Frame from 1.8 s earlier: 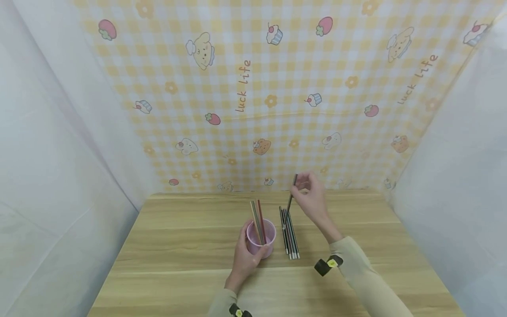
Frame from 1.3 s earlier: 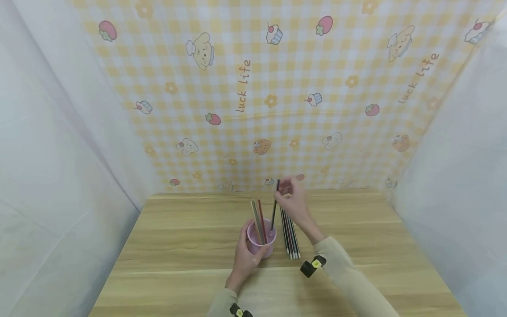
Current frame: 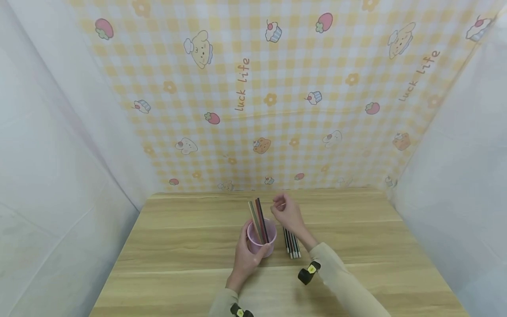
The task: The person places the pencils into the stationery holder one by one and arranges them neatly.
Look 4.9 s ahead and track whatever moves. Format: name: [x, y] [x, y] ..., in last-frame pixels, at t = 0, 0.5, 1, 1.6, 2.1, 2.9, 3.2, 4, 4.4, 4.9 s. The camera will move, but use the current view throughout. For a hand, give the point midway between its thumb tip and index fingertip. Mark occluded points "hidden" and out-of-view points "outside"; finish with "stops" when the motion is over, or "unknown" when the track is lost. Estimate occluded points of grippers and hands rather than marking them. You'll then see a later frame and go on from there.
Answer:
black striped pencil: [295, 233] [295, 233] [295, 233] [295, 233] [299, 234] [304, 232] [303, 229] [303, 216] [299, 209] [294, 202]
right hand: [270, 206] [280, 204] [288, 209] [292, 217] [291, 220] [297, 218] [297, 213] [299, 199] [296, 193] [293, 187]

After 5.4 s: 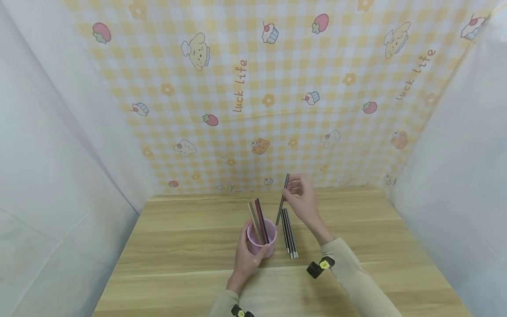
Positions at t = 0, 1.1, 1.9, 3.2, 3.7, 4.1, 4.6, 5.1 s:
black striped pencil: [282, 201] [263, 221] stops
teal green pencil: [292, 233] [292, 233] [292, 233] [292, 233] [294, 233] [301, 232] [303, 231] [302, 221]
right hand: [283, 187] [259, 210] [272, 203] [288, 214] [288, 218] [292, 219] [295, 213] [296, 204]

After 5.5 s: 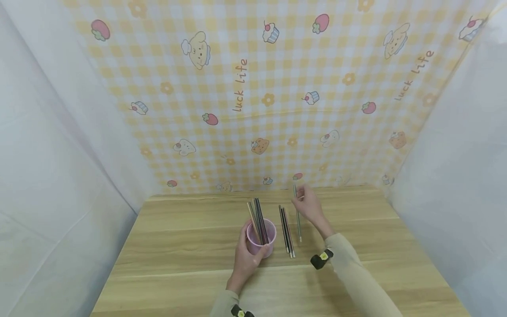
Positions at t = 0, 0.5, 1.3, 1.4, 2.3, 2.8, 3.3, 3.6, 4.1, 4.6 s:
teal green pencil: [298, 212] [294, 204] [274, 202] [271, 203] [265, 220] stops
right hand: [293, 196] [290, 191] [271, 188] [270, 190] [261, 209] [272, 203] [282, 210] [285, 216] [287, 222] [288, 217]

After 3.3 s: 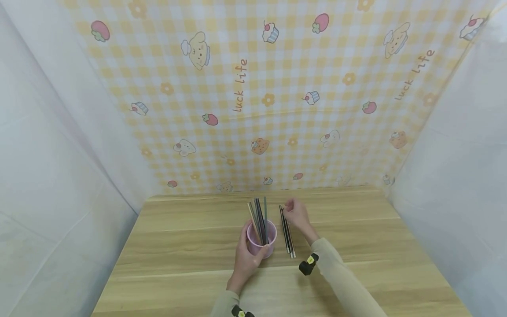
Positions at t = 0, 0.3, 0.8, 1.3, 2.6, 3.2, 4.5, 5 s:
reddish-brown pencil: [290, 232] [290, 232] [295, 232] [297, 228] [292, 205] [286, 198] [264, 218] [264, 218]
right hand: [283, 210] [285, 216] [288, 222] [289, 217] [290, 195] [285, 190] [274, 203] [283, 214]

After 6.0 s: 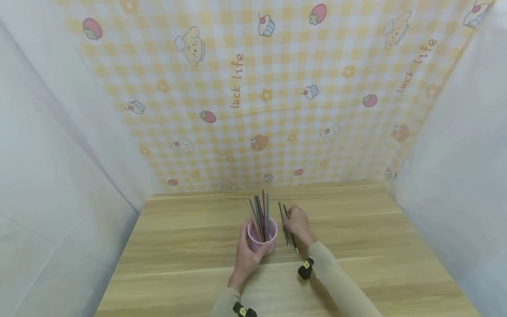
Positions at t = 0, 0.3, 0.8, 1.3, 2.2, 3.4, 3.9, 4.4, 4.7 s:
black striped pencil: [291, 229] [293, 228] [295, 220] [293, 208] [268, 210] [263, 217] stops
right hand: [286, 219] [285, 217] [289, 205] [289, 194] [265, 199] [280, 203] [283, 207] [282, 211] [281, 213]

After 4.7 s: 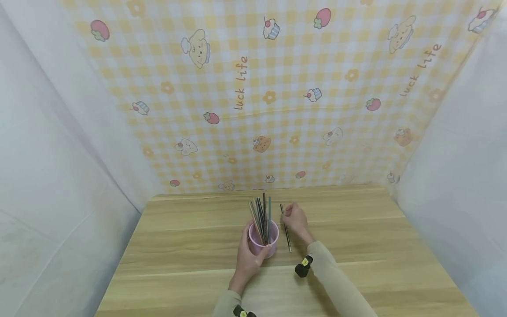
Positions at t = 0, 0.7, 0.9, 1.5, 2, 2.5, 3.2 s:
dark green-black pencil: [286, 228] [292, 230] [292, 230] [295, 226] [295, 219] [296, 202] [282, 204]
right hand: [283, 215] [282, 221] [283, 220] [288, 215] [291, 208] [295, 195] [283, 196]

